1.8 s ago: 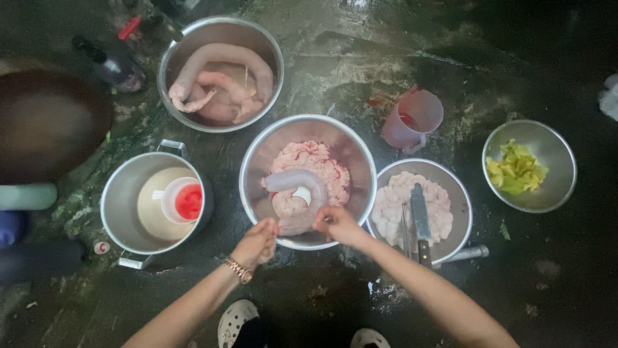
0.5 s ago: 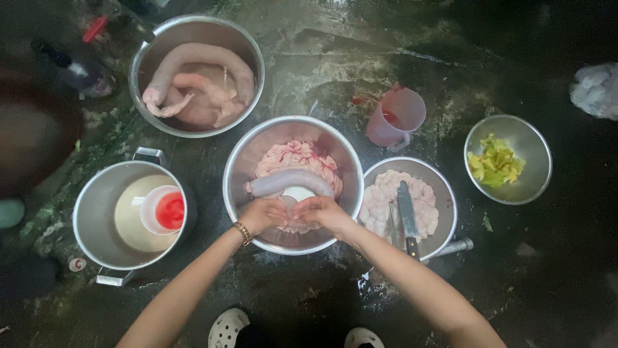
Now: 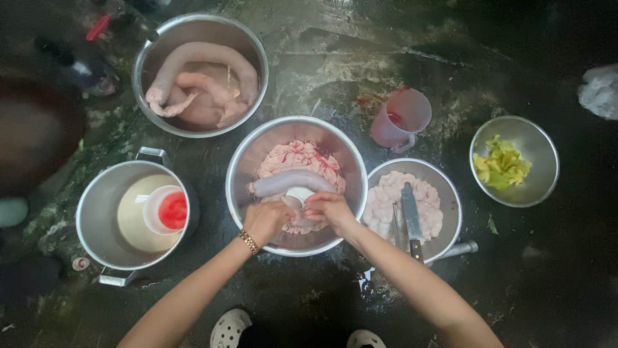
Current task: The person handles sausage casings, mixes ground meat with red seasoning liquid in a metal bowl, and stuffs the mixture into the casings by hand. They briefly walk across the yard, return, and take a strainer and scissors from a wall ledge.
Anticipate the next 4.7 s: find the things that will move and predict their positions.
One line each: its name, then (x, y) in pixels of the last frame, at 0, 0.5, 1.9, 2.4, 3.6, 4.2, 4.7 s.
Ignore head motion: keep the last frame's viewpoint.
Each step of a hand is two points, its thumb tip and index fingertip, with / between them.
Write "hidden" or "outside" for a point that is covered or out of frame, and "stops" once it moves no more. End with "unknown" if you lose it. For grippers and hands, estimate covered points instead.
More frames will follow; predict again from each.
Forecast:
left hand: (290, 216)/(292, 216) (295, 216)/(296, 213) (299, 214)/(302, 215) (300, 220)/(305, 223) (296, 214)/(301, 219) (293, 209)/(298, 207) (292, 206)/(291, 209)
right hand: (311, 205)/(307, 202) (297, 220)/(295, 218) (307, 211)/(304, 210) stops

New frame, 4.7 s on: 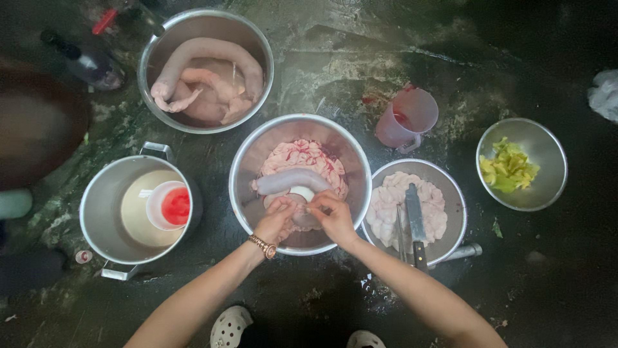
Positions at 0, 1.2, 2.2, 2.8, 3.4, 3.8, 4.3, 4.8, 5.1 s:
greyish-pink stuffed sausage: (304, 178) (306, 178) (306, 177) (305, 177) (310, 205) (295, 184) (306, 193) (290, 193) (276, 173)
left hand: (295, 204)/(294, 206) (285, 207)/(287, 207) (279, 216)/(284, 207) (306, 227)/(301, 231) (304, 252)/(300, 255) (287, 250)/(289, 254) (278, 245)/(270, 262) (246, 212)/(261, 205) (189, 155)/(207, 168)
right hand: (310, 210)/(311, 208) (312, 208)/(312, 210) (307, 216)/(308, 216) (298, 219)/(301, 218) (272, 183)/(268, 178) (246, 183)/(250, 178) (276, 154)/(275, 152) (318, 151)/(315, 151) (320, 112)/(316, 115)

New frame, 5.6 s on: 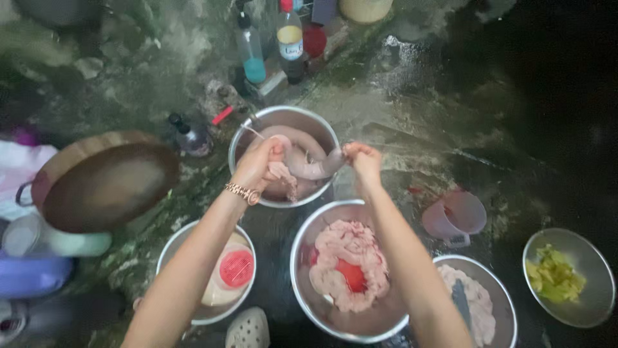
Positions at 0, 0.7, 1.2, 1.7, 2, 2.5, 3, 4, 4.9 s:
greyish-pink stuffed sausage: (309, 170) (282, 161) stops
left hand: (275, 140)/(283, 147) (264, 166)/(269, 169) (286, 189)/(290, 191) (304, 202)/(310, 201) (298, 192)/(302, 190) (293, 228)/(281, 208) (310, 266)/(315, 258) (298, 246)/(304, 236) (312, 254)/(317, 248)
right hand: (345, 144)/(342, 143) (323, 161)/(322, 162) (281, 208)/(281, 183) (321, 227)/(322, 216) (320, 242)/(325, 234) (327, 254)/(327, 244) (385, 262)/(387, 254) (345, 278)/(344, 274) (348, 252)/(342, 251)

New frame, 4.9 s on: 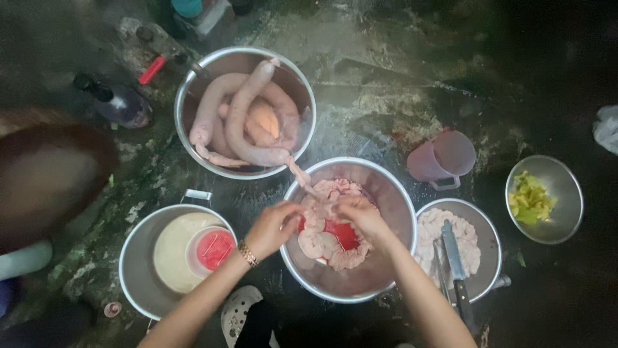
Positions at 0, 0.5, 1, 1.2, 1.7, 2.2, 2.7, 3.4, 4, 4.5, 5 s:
pile of pink sausage casings: (333, 222) (337, 219) (340, 229) (346, 235) (346, 235) (346, 235) hidden hidden hidden hidden hidden
left hand: (299, 219)/(303, 211) (313, 235)/(312, 225) (304, 248)/(313, 234) (306, 266)/(339, 241) (398, 215)/(410, 202) outside unknown
right hand: (336, 208)/(329, 208) (319, 233)/(318, 231) (324, 255)/(321, 236) (337, 278)/(327, 247) (596, 222)/(583, 212) unknown

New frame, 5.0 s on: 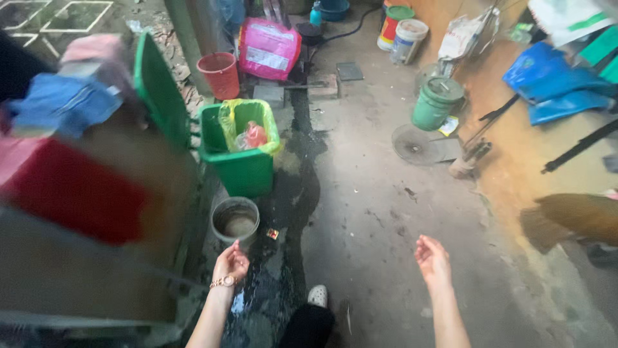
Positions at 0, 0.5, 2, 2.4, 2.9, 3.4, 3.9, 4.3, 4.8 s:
thin pale tying strip: hidden hidden hidden hidden (506, 8) (522, 18) (507, 41) (509, 40) (493, 44)
left hand: (236, 240)/(239, 236) (337, 118)/(338, 116) (435, 12)/(437, 12) (437, 17)/(440, 18) (455, 12)/(457, 14) (468, 22)/(470, 25) (454, 30)/(455, 33) (458, 28)/(460, 31) (468, 30)/(469, 32)
right hand: (426, 238)/(424, 235) (479, 162)/(476, 162) outside (494, 27)/(495, 30) (505, 12)/(504, 14) (500, 27)/(499, 28) (485, 48)/(484, 47) (486, 46)/(484, 46) (478, 47)/(476, 46)

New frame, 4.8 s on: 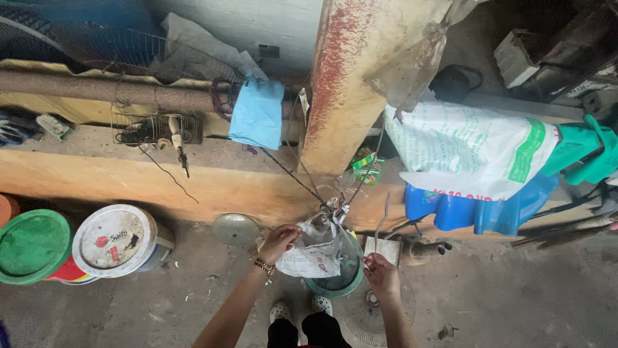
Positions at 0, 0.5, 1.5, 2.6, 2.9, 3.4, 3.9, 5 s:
thin pale tying strip: (380, 230) (328, 230) (256, 233) hidden hidden hidden hidden hidden
left hand: (296, 231)/(299, 231) (308, 237)/(309, 232) (251, 236)/(248, 230) (258, 268)/(258, 260) (295, 260)/(301, 257) (437, 325)/(441, 327) outside outside
right hand: (378, 256)/(373, 257) (357, 239)/(352, 236) (299, 233)/(297, 227) (372, 243)/(371, 232) (446, 304)/(442, 297) outside outside outside

